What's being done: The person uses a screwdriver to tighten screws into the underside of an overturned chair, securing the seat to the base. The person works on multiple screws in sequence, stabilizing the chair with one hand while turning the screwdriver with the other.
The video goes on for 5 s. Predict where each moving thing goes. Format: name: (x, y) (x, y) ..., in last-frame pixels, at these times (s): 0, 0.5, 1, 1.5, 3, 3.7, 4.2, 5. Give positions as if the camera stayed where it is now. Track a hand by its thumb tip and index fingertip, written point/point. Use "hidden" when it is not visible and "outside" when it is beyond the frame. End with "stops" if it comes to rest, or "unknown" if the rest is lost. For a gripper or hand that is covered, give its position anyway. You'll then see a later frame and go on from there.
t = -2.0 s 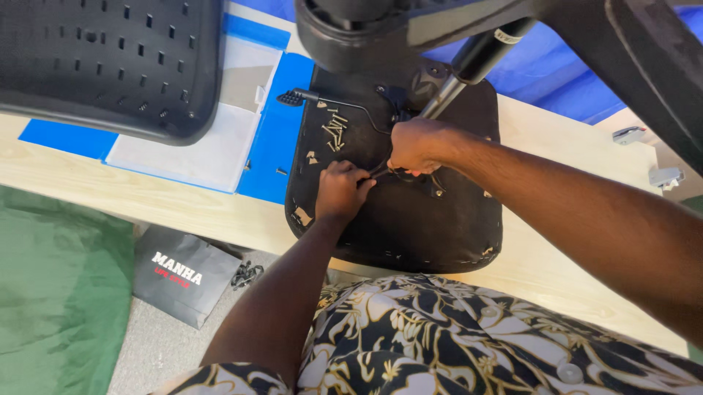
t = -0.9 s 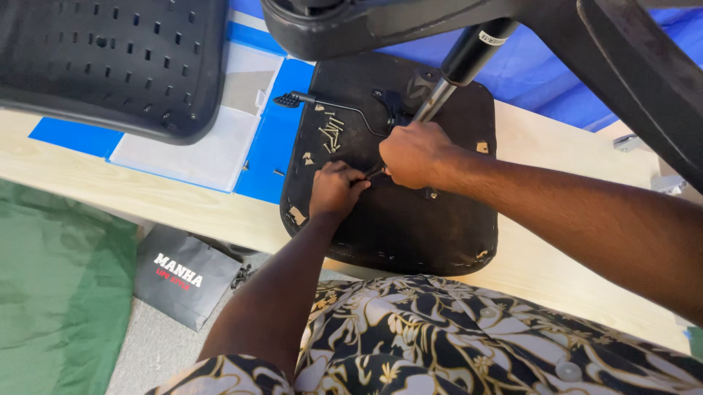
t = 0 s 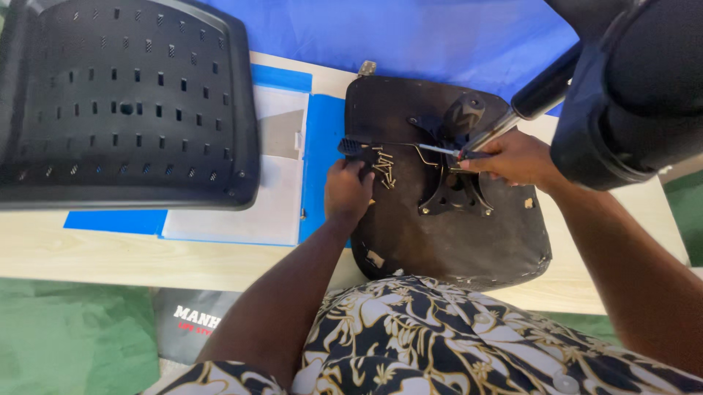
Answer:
red and black screwdriver: (461, 154) (455, 174) (471, 171) (503, 142) (496, 119) (490, 114) (490, 88) (485, 82)
left hand: (371, 174)/(362, 165) (383, 182)/(380, 177) (409, 177)/(408, 163) (435, 109)/(437, 102) (437, 114)/(446, 98) (434, 112)/(449, 87) stops
right hand: (463, 167)/(475, 174) (457, 185)/(467, 196) (477, 183)/(493, 203) (514, 164)/(509, 170) (499, 131)/(513, 123) (496, 123)/(508, 113) (499, 81)/(528, 58) (494, 73)/(520, 55)

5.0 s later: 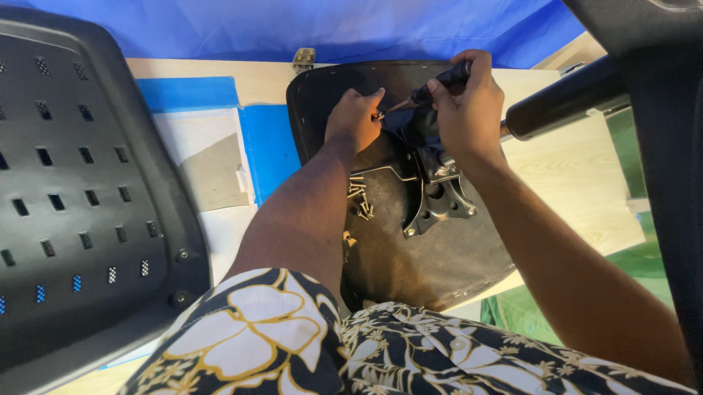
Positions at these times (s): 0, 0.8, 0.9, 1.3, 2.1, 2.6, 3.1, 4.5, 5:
left hand: (376, 121)/(384, 90) (376, 120)/(383, 91) (377, 120)/(384, 91) (375, 119)/(382, 93) (376, 121)/(382, 95) (375, 120)/(381, 95) (376, 119)/(378, 97) (376, 120)/(378, 106) (376, 120)/(379, 106)
right hand: (434, 83)/(456, 64) (432, 77)/(454, 61) (428, 75)/(452, 61) (431, 59)/(445, 51) (445, 57)/(444, 32) (442, 58)/(440, 37) (453, 64)/(443, 39) (446, 69)/(442, 45) (443, 65)/(439, 40)

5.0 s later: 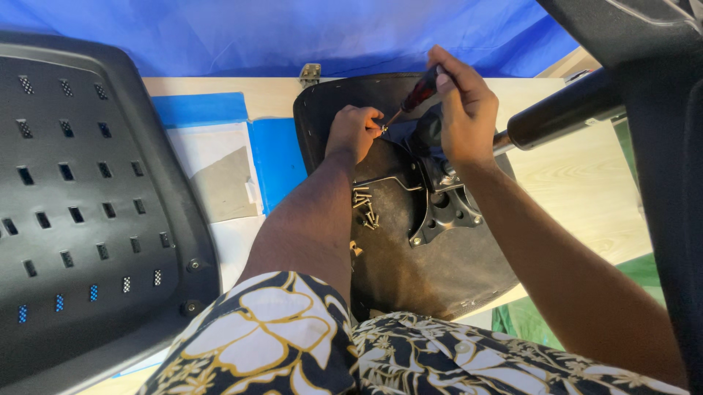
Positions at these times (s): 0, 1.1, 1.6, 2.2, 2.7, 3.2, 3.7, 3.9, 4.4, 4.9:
right hand: (439, 74)/(434, 51) (435, 77)/(430, 55) (430, 83)/(426, 64) (436, 79)/(430, 58) (429, 86)/(429, 65) (434, 85)/(431, 62) (439, 80)/(431, 56) (433, 85)/(431, 64) (437, 77)/(432, 53) (428, 86)/(429, 65)

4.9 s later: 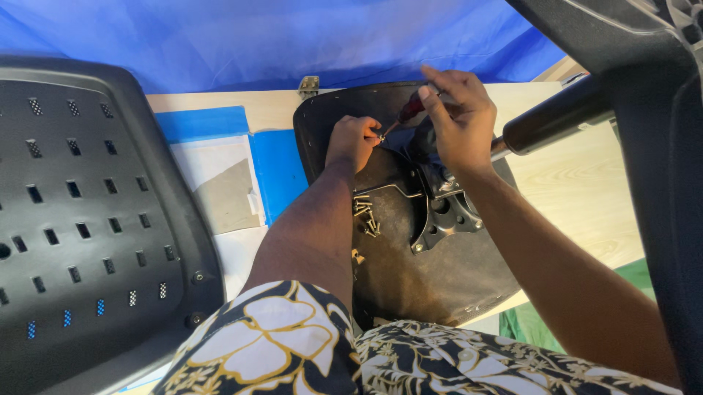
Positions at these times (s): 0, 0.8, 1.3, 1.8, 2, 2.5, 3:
right hand: (425, 91)/(426, 70) (431, 91)/(428, 71) (439, 86)/(430, 63) (432, 89)/(428, 66) stops

